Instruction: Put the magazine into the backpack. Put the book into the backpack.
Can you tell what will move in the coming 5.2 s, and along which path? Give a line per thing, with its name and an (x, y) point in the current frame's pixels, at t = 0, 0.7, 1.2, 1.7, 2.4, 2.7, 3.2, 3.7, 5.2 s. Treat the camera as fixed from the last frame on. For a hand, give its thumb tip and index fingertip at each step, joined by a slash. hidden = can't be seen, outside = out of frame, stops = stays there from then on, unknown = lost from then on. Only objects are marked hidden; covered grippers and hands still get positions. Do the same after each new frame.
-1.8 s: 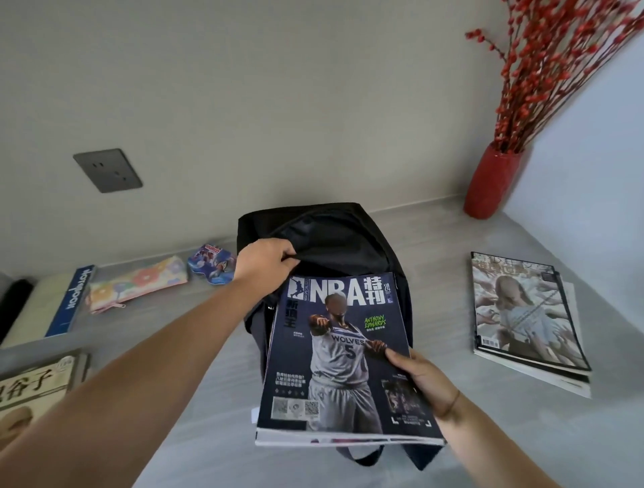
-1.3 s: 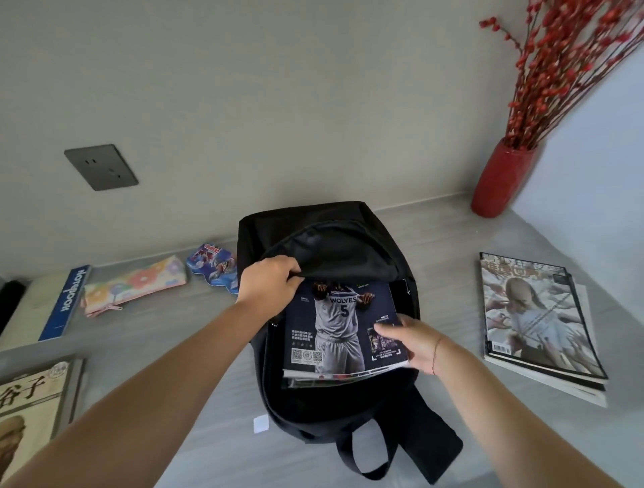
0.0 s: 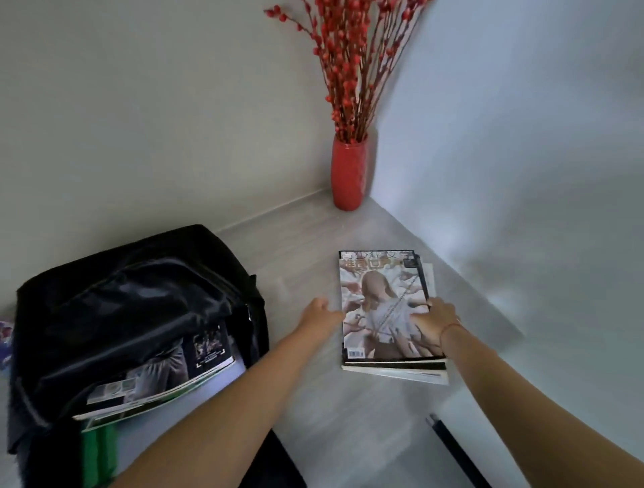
magazine stack with girl in white on cover: (388, 307) (408, 304) (385, 263) (370, 289) (200, 457) (215, 416) (182, 372) (168, 357) hidden
black Nike backpack: (141, 347) (141, 347) (141, 347) (141, 347) (193, 352) (196, 350) (198, 358) (205, 361) (177, 335)
left hand: (342, 313)/(330, 304) (385, 306)/(372, 296) (352, 282)/(351, 272) (339, 271)/(337, 277) (87, 333)/(86, 318) (82, 336)/(84, 324) (98, 352)/(99, 336) (101, 355)/(107, 334) outside
right hand: (416, 318)/(418, 307) (436, 316)/(428, 302) (410, 283)/(403, 259) (394, 294)/(388, 284) (246, 419)/(232, 421) (248, 388)/(235, 389) (211, 363)/(222, 342) (198, 343)/(221, 324) outside

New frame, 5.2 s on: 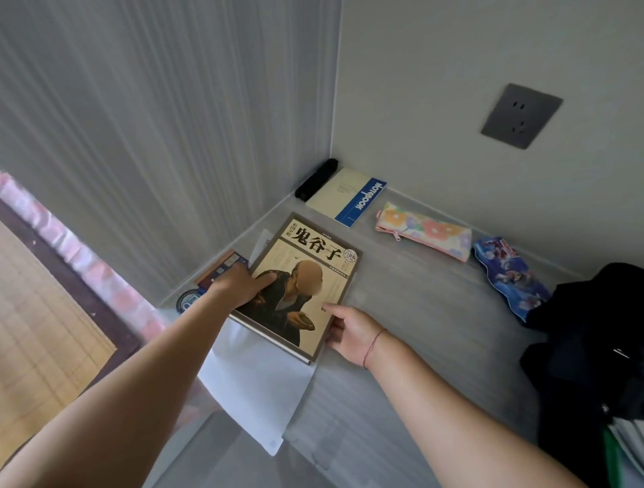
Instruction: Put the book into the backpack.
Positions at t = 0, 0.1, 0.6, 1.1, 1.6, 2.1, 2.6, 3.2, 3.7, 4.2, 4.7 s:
beige hardcover book with Chinese title: (297, 288) (297, 288) (317, 291) (607, 383) outside outside outside outside hidden hidden hidden
black Nike backpack: (594, 372) (594, 372) (594, 372) (594, 372) (594, 372) (631, 428) (600, 431) (601, 434) (606, 428) (586, 422) (602, 431)
left hand: (272, 269)/(256, 271) (272, 270)/(254, 276) (300, 271)/(277, 268) (483, 322)/(458, 324) outside outside outside outside outside outside outside/(622, 345)
right hand: (321, 306)/(316, 303) (320, 308)/(316, 303) (332, 309)/(334, 305) (577, 382)/(585, 341) outside outside outside outside outside outside outside

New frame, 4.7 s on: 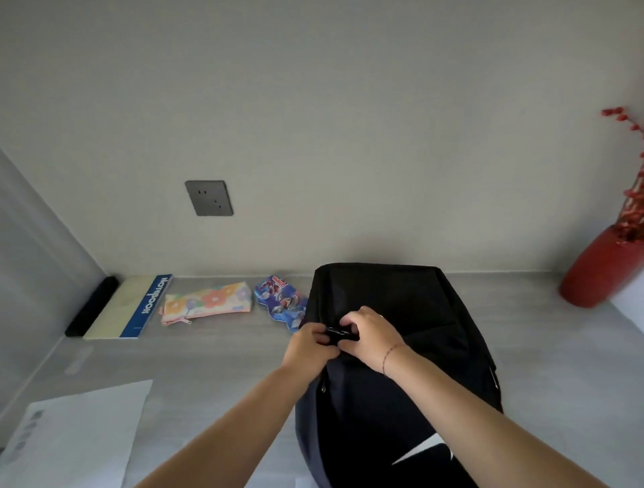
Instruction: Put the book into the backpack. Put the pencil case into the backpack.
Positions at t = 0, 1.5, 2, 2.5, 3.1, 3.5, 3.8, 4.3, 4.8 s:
floral pencil case: (207, 302) (207, 302) (207, 302) (219, 305) (285, 268) (426, 329) (437, 377) (431, 370) (442, 382)
black Nike backpack: (397, 377) (404, 387) (425, 358) (425, 358) (425, 358) (392, 391) (379, 390) stops
left hand: (338, 350)/(326, 326) (380, 329)/(368, 329) (213, 316)/(202, 312) (180, 299)/(174, 304) (246, 281)/(243, 283) (357, 310)/(370, 310) (387, 325)/(387, 313) (397, 344)/(387, 321) (389, 338)/(393, 322)
right hand: (338, 337)/(339, 319) (485, 324)/(486, 327) (256, 311)/(252, 306) (237, 294)/(233, 295) (274, 256)/(271, 252) (424, 307)/(416, 306) (439, 348)/(430, 347) (433, 336)/(424, 337) (449, 354)/(435, 356)

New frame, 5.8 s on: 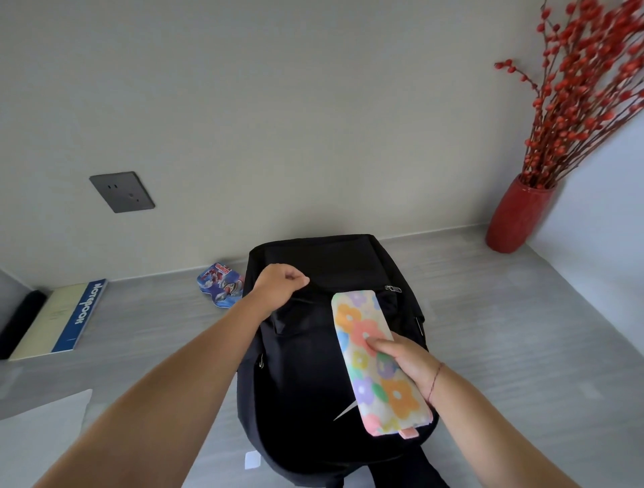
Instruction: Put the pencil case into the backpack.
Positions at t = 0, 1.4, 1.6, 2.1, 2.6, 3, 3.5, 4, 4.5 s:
floral pencil case: (378, 362) (379, 332) (373, 325) (369, 314) (364, 341) (367, 352) (332, 301) (318, 305) hidden
left hand: (308, 278)/(307, 281) (312, 295)/(312, 300) (313, 296)/(314, 299) (284, 300)/(285, 303) (308, 301)/(296, 292) (311, 289)/(308, 288) (306, 278)/(306, 273) (286, 293)/(276, 292) (282, 291)/(274, 293)
right hand: (363, 337)/(356, 335) (377, 314)/(365, 305) (372, 308)/(362, 297) (366, 294)/(360, 288) (356, 314)/(348, 311) (352, 325)/(346, 317) (351, 271)/(356, 279) (323, 299)/(324, 301) (304, 275)/(294, 263)

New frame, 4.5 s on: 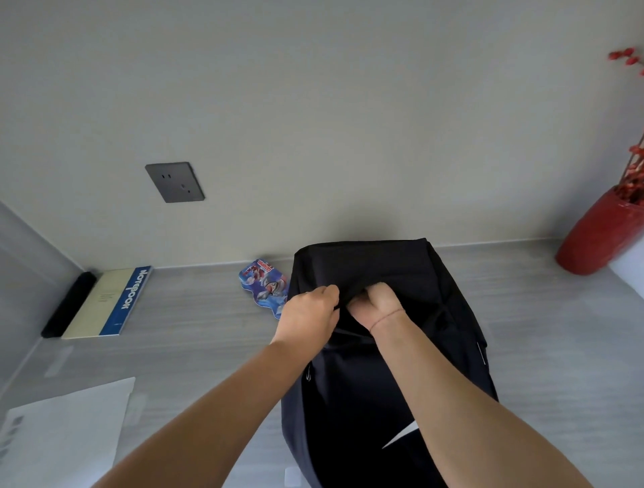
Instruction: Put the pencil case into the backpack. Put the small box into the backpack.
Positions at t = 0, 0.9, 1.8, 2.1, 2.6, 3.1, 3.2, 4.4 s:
blue cartoon tin box: (266, 286) (266, 286) (210, 289) (254, 250) (426, 341) (379, 322) (383, 313) hidden
black Nike backpack: (384, 362) (395, 339) (395, 339) (395, 339) (376, 366) (380, 371) (379, 370) (387, 370)
left hand: (336, 301)/(328, 303) (245, 308)/(245, 307) (190, 284)/(194, 286) (230, 265)/(233, 263) (343, 309)/(341, 285) (362, 282)/(358, 272) (355, 284)/(354, 273) (341, 324)/(327, 302)
right hand: (357, 284)/(347, 270) (262, 296)/(256, 278) (221, 298)/(230, 251) (279, 255)/(299, 246) (440, 326)/(427, 326) (401, 309)/(398, 316) (407, 301)/(408, 309) (366, 300)/(360, 295)

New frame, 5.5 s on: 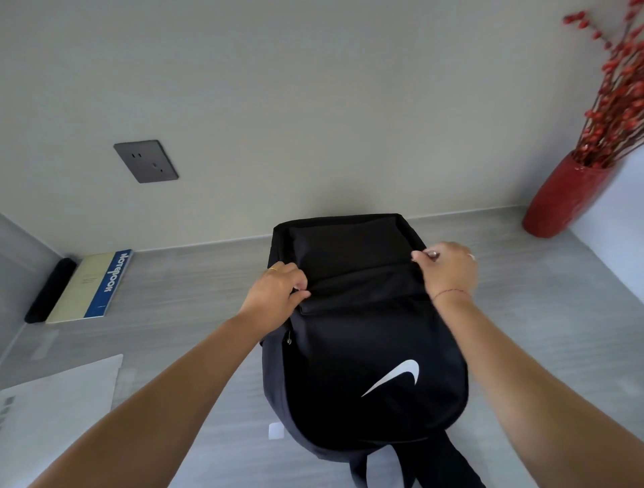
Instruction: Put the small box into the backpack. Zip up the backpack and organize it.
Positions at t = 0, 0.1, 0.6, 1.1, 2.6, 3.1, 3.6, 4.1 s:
black Nike backpack: (362, 332) (363, 333) (362, 328) (373, 316) (377, 318) (364, 319) (356, 316) (354, 310)
left hand: (308, 290)/(302, 292) (313, 288)/(308, 284) (323, 273)/(321, 270) (275, 354)/(280, 341) (294, 345)/(300, 361) (289, 350)/(279, 365) (356, 430)/(359, 414) (428, 445)/(416, 414)
right hand: (408, 253)/(413, 264) (419, 254)/(428, 266) (429, 256)/(433, 252) (290, 345)/(296, 331) (298, 353)/(300, 354) (326, 413)/(321, 415) (414, 457)/(414, 464) (444, 439)/(444, 446)

